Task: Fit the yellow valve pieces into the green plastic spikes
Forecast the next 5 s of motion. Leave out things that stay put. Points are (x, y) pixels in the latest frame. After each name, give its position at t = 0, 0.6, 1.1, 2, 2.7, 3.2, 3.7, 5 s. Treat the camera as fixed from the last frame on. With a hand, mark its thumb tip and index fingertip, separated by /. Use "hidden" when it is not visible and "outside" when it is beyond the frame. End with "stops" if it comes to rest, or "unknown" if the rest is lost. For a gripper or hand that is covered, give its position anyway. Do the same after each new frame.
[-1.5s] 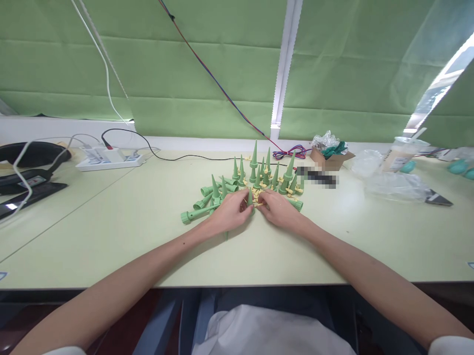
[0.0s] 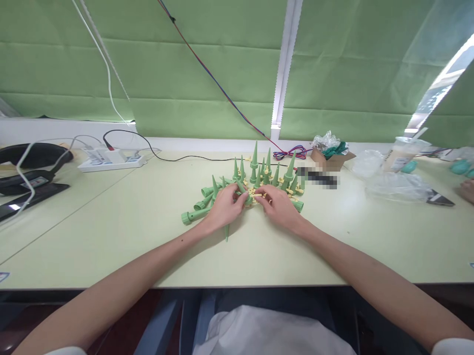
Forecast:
left hand: (249, 192)/(247, 197) (249, 191)/(249, 193) (250, 194)/(250, 196) (251, 198)/(257, 195) (244, 180)/(246, 206) (245, 181)/(249, 210) (253, 189)/(249, 201) (255, 192)/(249, 207)
right hand: (256, 196)/(255, 198) (256, 196)/(256, 200) (256, 197)/(256, 201) (258, 189)/(263, 205) (260, 190)/(260, 193) (259, 192)/(259, 196) (262, 190)/(267, 201) (261, 189)/(264, 200)

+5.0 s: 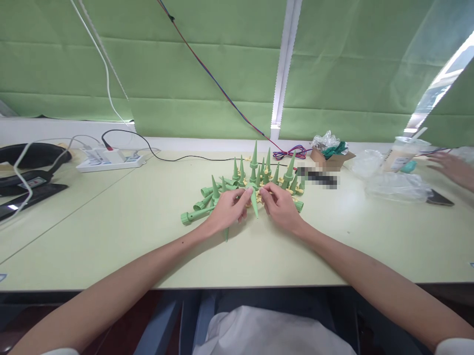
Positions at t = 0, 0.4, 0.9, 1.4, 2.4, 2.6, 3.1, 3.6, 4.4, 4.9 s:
green plastic spike: (254, 200) (255, 202) (254, 192) (253, 194) (255, 189) (252, 189) (254, 185) (257, 201) (255, 188) (254, 197)
left hand: (254, 192)/(249, 207) (257, 196)/(246, 204) (256, 198)/(253, 192) (250, 182)/(244, 199) (255, 198)/(253, 197) (252, 196)/(250, 196) (251, 186)/(249, 204) (259, 196)/(253, 208) (255, 191)/(249, 202) (254, 188)/(255, 204)

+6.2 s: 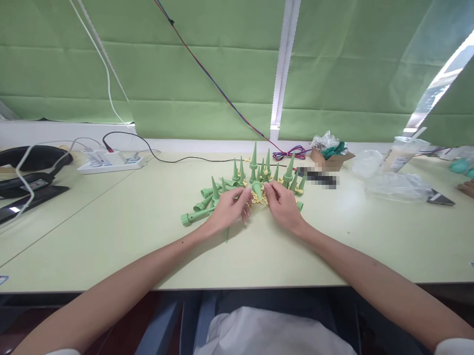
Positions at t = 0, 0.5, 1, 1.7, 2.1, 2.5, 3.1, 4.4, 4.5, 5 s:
green plastic spike: (256, 188) (257, 201) (257, 202) (259, 204) (261, 209) (261, 206) (262, 208) (251, 209) stops
yellow valve piece: (263, 189) (262, 194) (262, 198) (262, 199) (261, 200) (262, 200) (263, 200) (257, 202) stops
left hand: (254, 190)/(252, 203) (258, 197)/(254, 208) (256, 203)/(252, 198) (264, 204)/(255, 196) (264, 203)/(255, 202) (264, 203)/(256, 195) (263, 201)/(257, 204) (260, 201)/(261, 199) stops
right hand: (265, 185)/(269, 199) (263, 190)/(270, 203) (263, 189)/(267, 206) (263, 190)/(269, 206) (262, 193)/(269, 206) (264, 190)/(270, 205) (264, 190)/(271, 205) (259, 194)/(269, 207) stops

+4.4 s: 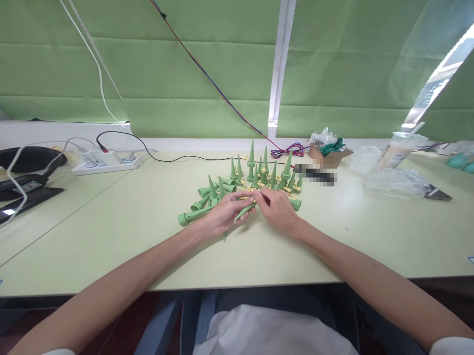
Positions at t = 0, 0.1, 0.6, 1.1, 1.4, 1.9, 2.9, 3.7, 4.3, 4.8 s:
green plastic spike: (247, 209) (247, 209) (247, 208) (249, 202) (255, 190) (249, 200) (249, 205) stops
yellow valve piece: (254, 201) (254, 201) (253, 200) (255, 196) (260, 193) (266, 182) hidden hidden hidden hidden
yellow valve piece: hidden hidden hidden hidden hidden hidden (260, 191) (253, 192) (249, 191) (249, 193)
left hand: (257, 200)/(259, 198) (257, 200)/(258, 198) (257, 200)/(258, 198) (254, 193)/(258, 193) (259, 202)/(257, 192) (253, 204)/(243, 211) (257, 209)/(256, 215) (249, 195)/(246, 207) (251, 192)/(248, 205) (250, 192)/(245, 209)
right hand: (256, 192)/(266, 206) (256, 192)/(267, 206) (256, 194)/(266, 206) (257, 190)/(265, 205) (259, 186)/(269, 203) (268, 184)/(265, 187) (263, 192)/(262, 196) (257, 191)/(257, 194) (253, 199)/(245, 190) (253, 197)/(246, 193)

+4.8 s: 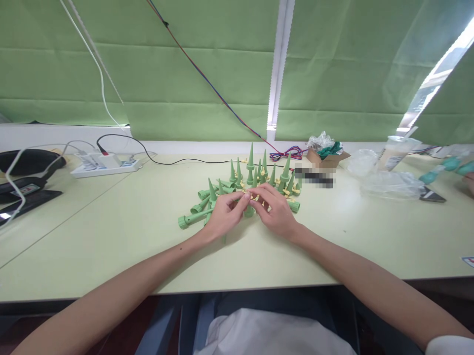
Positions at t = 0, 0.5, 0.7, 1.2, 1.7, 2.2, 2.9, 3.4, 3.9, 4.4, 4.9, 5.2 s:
green plastic spike: (249, 208) (249, 208) (249, 208) (249, 208) (249, 208) (248, 202) (238, 193) stops
yellow valve piece: (249, 195) (251, 193) (251, 194) (253, 192) (253, 192) (262, 185) (259, 187) (252, 193) (251, 194) stops
left hand: (250, 195)/(245, 211) (248, 192)/(246, 202) (249, 192)/(247, 202) (249, 193)/(248, 202) (248, 192)/(245, 201) (256, 208)/(250, 202) (245, 190)/(242, 194) (249, 192)/(245, 196) (250, 195)/(246, 199) (249, 195)/(245, 199) (251, 197)/(247, 201) (248, 194)/(245, 198)
right hand: (253, 200)/(246, 196) (255, 197)/(246, 194) (254, 197)/(249, 194) (256, 194)/(253, 196) (257, 192)/(254, 195) (265, 186)/(262, 189) (261, 189)/(258, 194) (256, 193)/(253, 199) (254, 193)/(262, 207) (251, 197)/(252, 200) (253, 193)/(259, 209) (252, 199)/(252, 202)

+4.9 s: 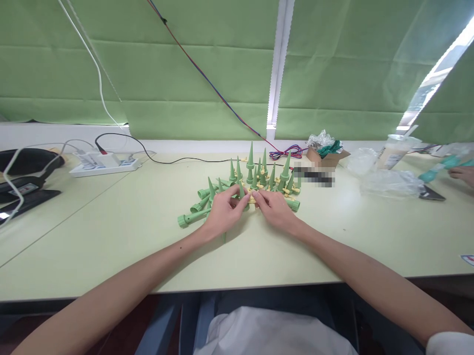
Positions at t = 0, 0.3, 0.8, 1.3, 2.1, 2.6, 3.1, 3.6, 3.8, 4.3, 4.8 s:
left hand: (251, 196)/(247, 200) (248, 193)/(245, 197) (249, 193)/(245, 200) (249, 193)/(246, 201) (248, 194)/(243, 202) (244, 189)/(237, 200) (252, 200)/(250, 199) (250, 198)/(249, 198) (248, 199)/(251, 199) stops
right hand: (253, 192)/(259, 208) (251, 198)/(251, 201) (252, 193)/(256, 208) (252, 195)/(258, 211) (252, 196)/(258, 209) (250, 199)/(251, 200) (254, 193)/(261, 207) (254, 191)/(256, 202) (253, 193)/(255, 202) (255, 190)/(262, 207) (254, 193)/(256, 202)

